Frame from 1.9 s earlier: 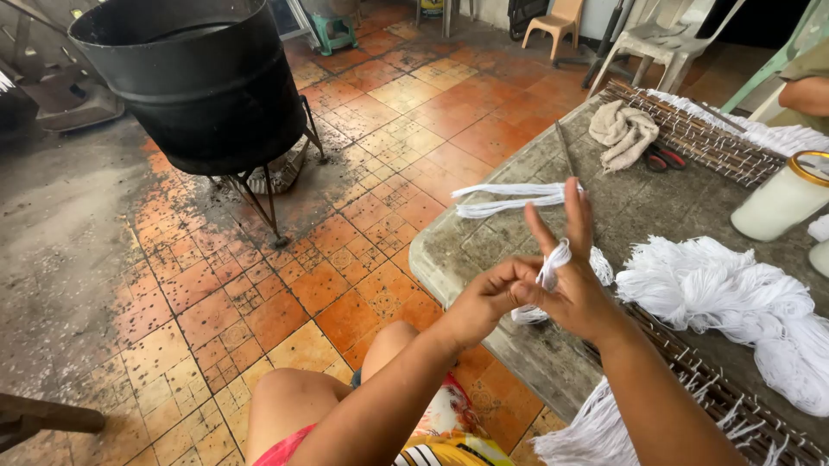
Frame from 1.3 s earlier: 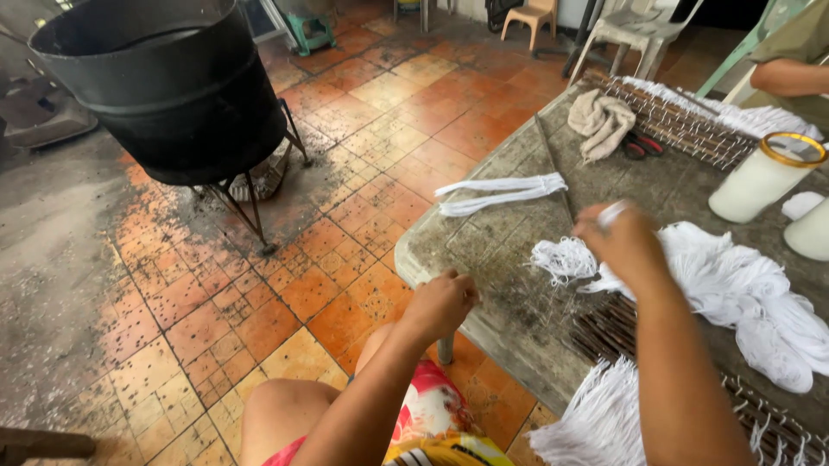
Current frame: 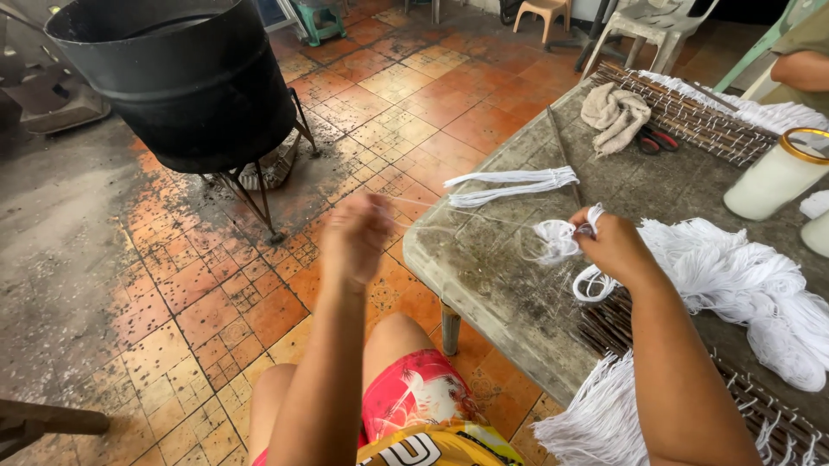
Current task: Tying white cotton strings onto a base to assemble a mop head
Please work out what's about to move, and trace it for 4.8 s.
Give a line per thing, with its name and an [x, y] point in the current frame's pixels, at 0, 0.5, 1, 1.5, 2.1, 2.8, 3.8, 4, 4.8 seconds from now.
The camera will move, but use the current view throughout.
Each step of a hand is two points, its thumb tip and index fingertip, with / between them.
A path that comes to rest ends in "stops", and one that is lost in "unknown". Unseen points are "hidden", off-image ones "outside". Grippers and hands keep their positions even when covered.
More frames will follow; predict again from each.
bundle of knotted white strings: [589, 265] [564, 264] [563, 269] [550, 270] [559, 270] [559, 267] [563, 230] [525, 258] [510, 297]
single white cotton string: [460, 211] [335, 266] [511, 219] [453, 249] [527, 244] [521, 259] [466, 268] [491, 259] [484, 288]
left hand: [375, 201]/[372, 207] [436, 250]/[439, 248] [476, 223]/[477, 216] [548, 252]/[538, 205] [431, 241]/[430, 238] [463, 268]/[457, 265] [374, 269]/[386, 268] [481, 252]/[495, 242] [517, 291]/[518, 277]
right hand: [577, 238]/[573, 232] [530, 262]/[516, 226] [551, 221]/[544, 225] [532, 234]/[526, 232] [595, 206]/[586, 206] [591, 205]/[585, 204] [520, 238]/[522, 235] [486, 267]/[487, 263] [495, 263]/[514, 281]

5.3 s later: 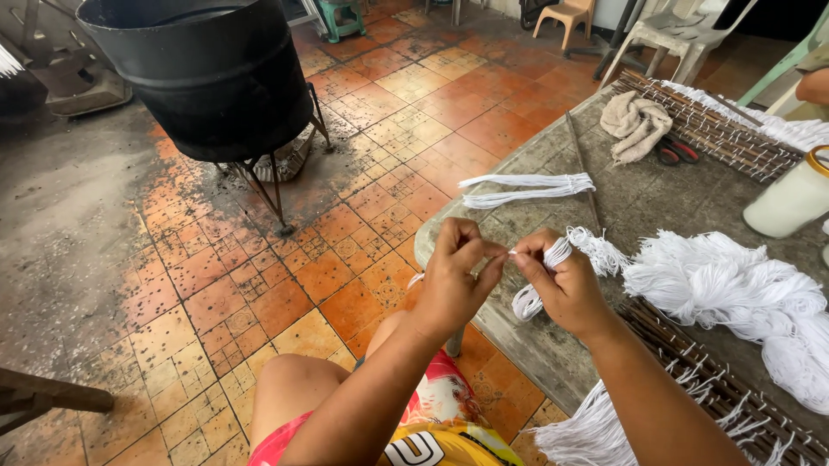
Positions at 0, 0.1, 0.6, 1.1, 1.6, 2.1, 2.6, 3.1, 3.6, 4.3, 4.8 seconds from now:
bundle of knotted white strings: [541, 274] [542, 275] [547, 272] [529, 288] [760, 219] [602, 240] [612, 226] [590, 261] [610, 262] stops
small tangle of white strings: [597, 250] [597, 250] [597, 250] [597, 250] [597, 250] [578, 259] [577, 269] stops
single white cotton string: hidden hidden hidden hidden [545, 268] [510, 238] [520, 259] [529, 277] [566, 229] [569, 248] [561, 271]
left hand: [505, 254]/[503, 247] [512, 264]/[511, 258] [509, 257]/[510, 251] [523, 263]/[523, 257] [524, 261]/[530, 264] [423, 216]/[433, 219] [177, 202]/[182, 192] [577, 227]/[583, 211] [479, 260]/[472, 259] [497, 300]/[490, 298] [515, 316]/[507, 315]
right hand: [518, 254]/[513, 251] [519, 248]/[514, 250] [542, 253]/[539, 260] [502, 329]/[502, 321] [708, 191]/[707, 202] [593, 261]/[588, 239] [583, 255]/[589, 211] [565, 258]/[564, 252] [632, 205]/[620, 217] [641, 212]/[634, 217] [633, 212]/[628, 216]

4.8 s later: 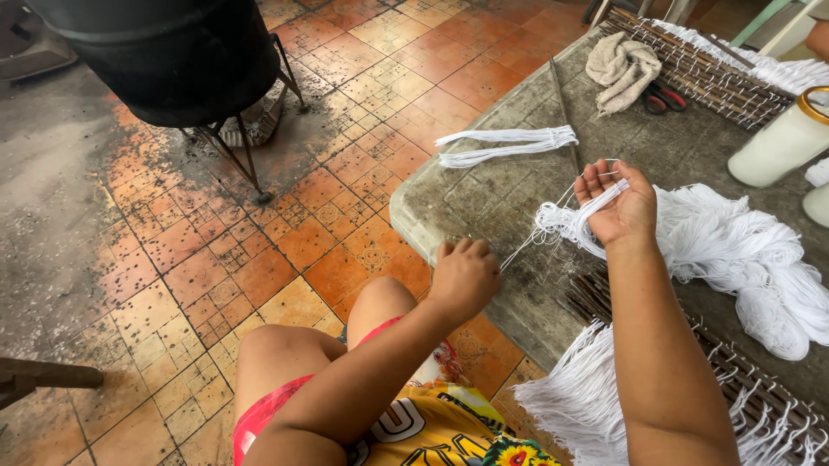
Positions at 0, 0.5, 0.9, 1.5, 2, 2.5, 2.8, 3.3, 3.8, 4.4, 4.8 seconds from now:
bundle of knotted white strings: [589, 211] [605, 191] [516, 212] [529, 207] [510, 236] [525, 224] [526, 224] [505, 244] [652, 209] [559, 195] [561, 201]
small tangle of white strings: [556, 221] [556, 221] [556, 221] [556, 221] [556, 221] [556, 221] [556, 221] [556, 221] [556, 221] [541, 212] [513, 212]
single white cotton string: [544, 225] [494, 186] [450, 259] [474, 217] [479, 206] [489, 211] [485, 207] [473, 211] hidden hidden hidden
left hand: [497, 273]/[489, 273] [383, 215]/[382, 214] [403, 206]/[420, 201] [474, 220]/[471, 219] [470, 208]/[471, 202] [484, 214]/[483, 209] [483, 214]/[480, 209] [484, 209]/[483, 204] [485, 227]/[486, 225] [481, 231]/[478, 228] [490, 225]/[482, 206]
right hand: [619, 161]/[614, 166] [582, 165]/[583, 163] [482, 229]/[480, 224] [485, 219]/[481, 212] [487, 221]/[488, 213] [496, 203]/[496, 201] [492, 211]/[491, 207] [499, 236]/[494, 240] [786, 126]/[810, 116] [551, 218]/[557, 222] [534, 209]/[534, 206]

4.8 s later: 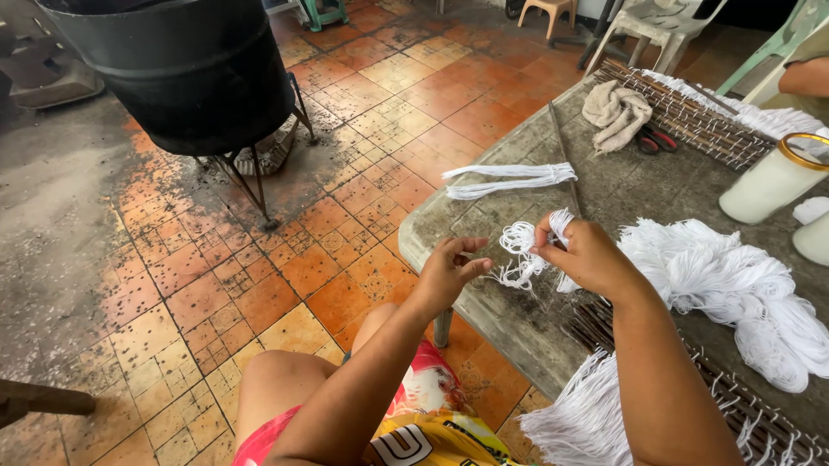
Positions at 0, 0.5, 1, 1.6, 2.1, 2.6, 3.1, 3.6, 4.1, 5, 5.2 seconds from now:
bundle of knotted white strings: [562, 239] [585, 242] [618, 244] [521, 275] [534, 258] [606, 271] [604, 272] [601, 271] [593, 252] [547, 258] [545, 260]
small tangle of white strings: [521, 254] [534, 253] [580, 257] [579, 246] stops
single white cotton string: hidden [486, 224] [304, 235] [460, 245] [498, 264] [515, 231] [520, 241] [524, 241] [501, 207] [495, 259] [491, 261]
left hand: [494, 261]/[486, 242] [420, 226]/[422, 224] [162, 211]/[163, 221] [425, 230]/[425, 223] [529, 271]/[530, 239] [427, 238]/[429, 235] [446, 240]/[441, 237] [467, 251]/[458, 246] [395, 231]/[394, 230] [494, 265]/[497, 257] [487, 265]/[484, 263]
right hand: [537, 247]/[536, 244] [566, 241]/[561, 236] [610, 234]/[600, 218] [499, 282]/[490, 276] [508, 259]/[498, 254] [587, 227]/[590, 227] [583, 223]/[583, 225] [582, 219]/[580, 222] [601, 195]/[593, 193] [505, 259]/[500, 254] [499, 264]/[497, 258]

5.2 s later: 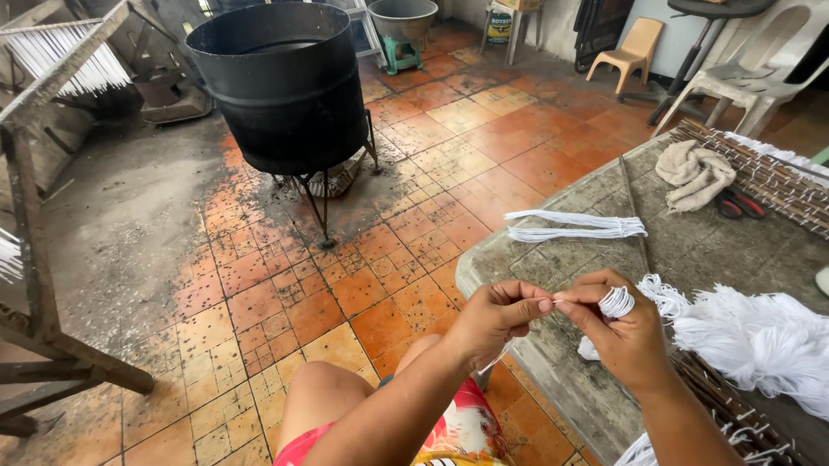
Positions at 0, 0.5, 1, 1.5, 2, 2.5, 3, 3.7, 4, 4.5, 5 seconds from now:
bundle of knotted white strings: [611, 308] [576, 323] [589, 312] [593, 317] [593, 319] [615, 334] outside [680, 338] [648, 355] [650, 347] [641, 330]
small tangle of white strings: [663, 298] [663, 298] [663, 298] [663, 298] [663, 298] [663, 298] [663, 298] [625, 278] [605, 278] [592, 277] [621, 264]
single white cotton string: [553, 302] [540, 300] [547, 290] [559, 299] [573, 300] [595, 302] hidden hidden hidden hidden hidden
left hand: [549, 305]/[546, 303] [570, 317]/[570, 306] [549, 289]/[544, 279] [550, 300]/[549, 296] [558, 305]/[552, 297] [571, 309]/[568, 304] [622, 325]/[623, 306] [509, 269]/[509, 262] [558, 294]/[553, 290] [501, 223]/[505, 226] [306, 214]/[317, 214]
right hand: [562, 305]/[560, 299] [561, 308]/[557, 308] [570, 304]/[568, 298] [564, 296]/[571, 289] [613, 292]/[602, 304] [639, 311]/[631, 270] outside [647, 281]/[649, 274] [610, 303]/[620, 292] [620, 282]/[618, 273] [631, 283]/[637, 250]

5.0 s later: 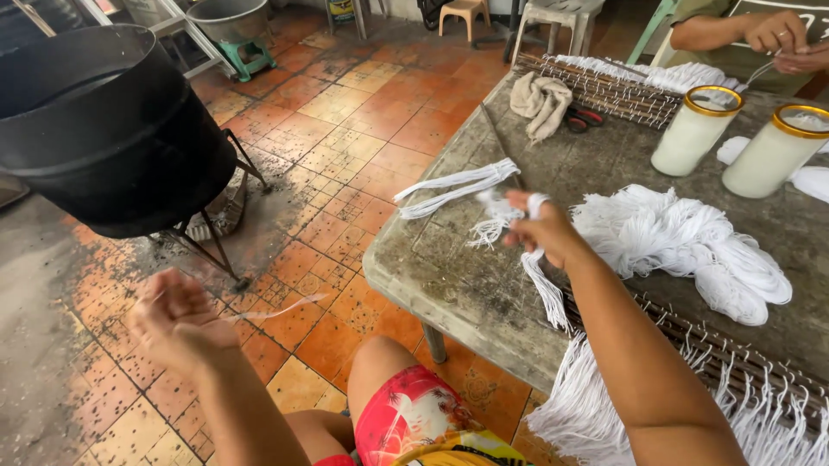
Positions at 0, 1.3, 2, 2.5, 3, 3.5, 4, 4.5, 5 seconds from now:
bundle of knotted white strings: [535, 265] [521, 263] [518, 265] [521, 262] [523, 263] [522, 261] [529, 253] [517, 261] [510, 269]
single white cotton string: [272, 312] [456, 232] [466, 256] [449, 243] [446, 244] [445, 246] [414, 233] [400, 236] [368, 251]
left hand: [144, 293]/[156, 289] [403, 254]/[404, 252] [457, 298]/[451, 298] [397, 269]/[392, 268] [389, 271]/[383, 272] [392, 275]/[385, 276] [322, 257]/[318, 255] [303, 264]/[299, 265] [244, 273]/[241, 278]
right hand: [513, 227]/[509, 195] [530, 185]/[522, 195] [518, 201]/[528, 192] [534, 196]/[547, 189] [536, 195]/[549, 188] [532, 195]/[544, 185] [507, 204]/[519, 185] [498, 209]/[499, 204] [482, 233]/[484, 226]

